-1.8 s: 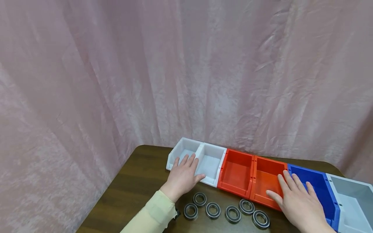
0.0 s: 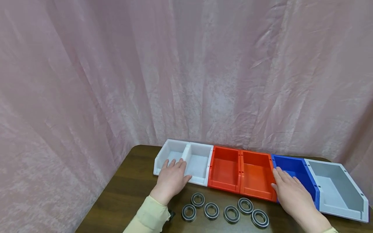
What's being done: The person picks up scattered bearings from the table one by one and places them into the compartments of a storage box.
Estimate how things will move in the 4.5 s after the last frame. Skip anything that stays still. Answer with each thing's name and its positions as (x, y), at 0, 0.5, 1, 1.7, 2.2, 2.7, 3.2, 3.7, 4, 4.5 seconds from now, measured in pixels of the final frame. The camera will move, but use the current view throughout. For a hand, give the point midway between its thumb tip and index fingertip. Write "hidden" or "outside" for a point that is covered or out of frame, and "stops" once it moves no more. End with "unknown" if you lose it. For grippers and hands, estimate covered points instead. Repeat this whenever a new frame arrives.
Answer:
multicolored storage box of linked bins: (241, 172) (240, 172) (233, 170) (228, 169) stops
left hand: (187, 170) (186, 168) (181, 169) (198, 166) (200, 170) stops
right hand: (270, 177) (270, 177) (262, 175) (254, 173) (254, 173) (254, 172) (255, 180) (257, 190) (258, 199) (259, 208)

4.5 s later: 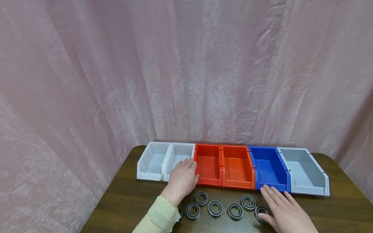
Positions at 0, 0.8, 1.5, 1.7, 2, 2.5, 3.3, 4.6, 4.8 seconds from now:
steel ball bearing: (263, 214) (263, 214) (263, 214) (263, 214) (263, 214) (264, 213) (266, 211) (282, 195) (285, 191)
right hand: (254, 202) (254, 209) (255, 214) stops

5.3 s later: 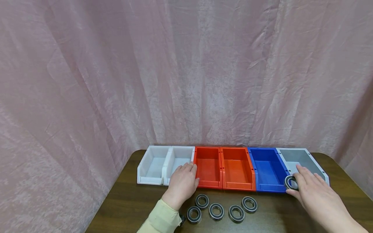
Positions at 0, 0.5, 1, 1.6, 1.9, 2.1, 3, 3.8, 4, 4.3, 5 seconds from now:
steel ball bearing: (293, 183) (300, 176) (305, 172) (306, 169) (304, 167) (303, 167) (301, 168) (299, 169) (299, 169) stops
right hand: (287, 183) (295, 176) (303, 172) (304, 169) (302, 168) (301, 167) (299, 167) (297, 167) stops

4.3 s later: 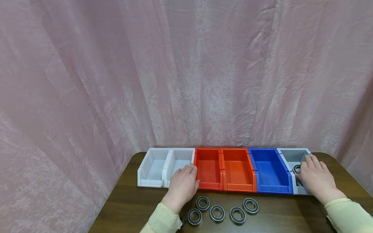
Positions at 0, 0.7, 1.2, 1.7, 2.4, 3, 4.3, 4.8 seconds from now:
right hand: (298, 169) (297, 170) (297, 171) (298, 171) (298, 172) (295, 170) (295, 164) (287, 167)

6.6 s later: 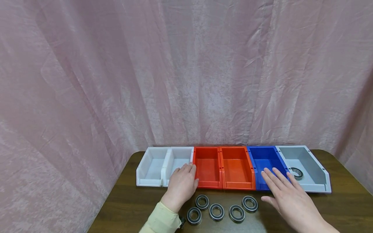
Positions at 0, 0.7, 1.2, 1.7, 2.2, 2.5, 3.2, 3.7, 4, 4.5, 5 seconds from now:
right hand: (257, 185) (248, 199) (244, 207) (244, 208) (243, 210) (243, 210) (244, 212) (245, 208) stops

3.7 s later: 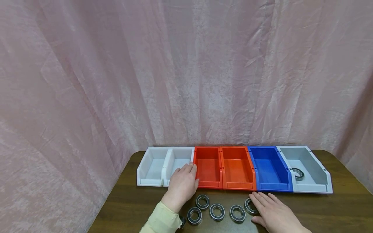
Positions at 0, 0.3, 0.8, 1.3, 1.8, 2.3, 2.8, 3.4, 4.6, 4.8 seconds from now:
steel ball bearing: (252, 206) (252, 205) (252, 205) (253, 207) (254, 208) (255, 208) (256, 205) (261, 198) (270, 183) (271, 180)
right hand: (246, 208) (247, 207) (248, 207) (249, 208) (249, 208) (249, 210) (249, 207) (255, 199) (265, 184) (266, 181)

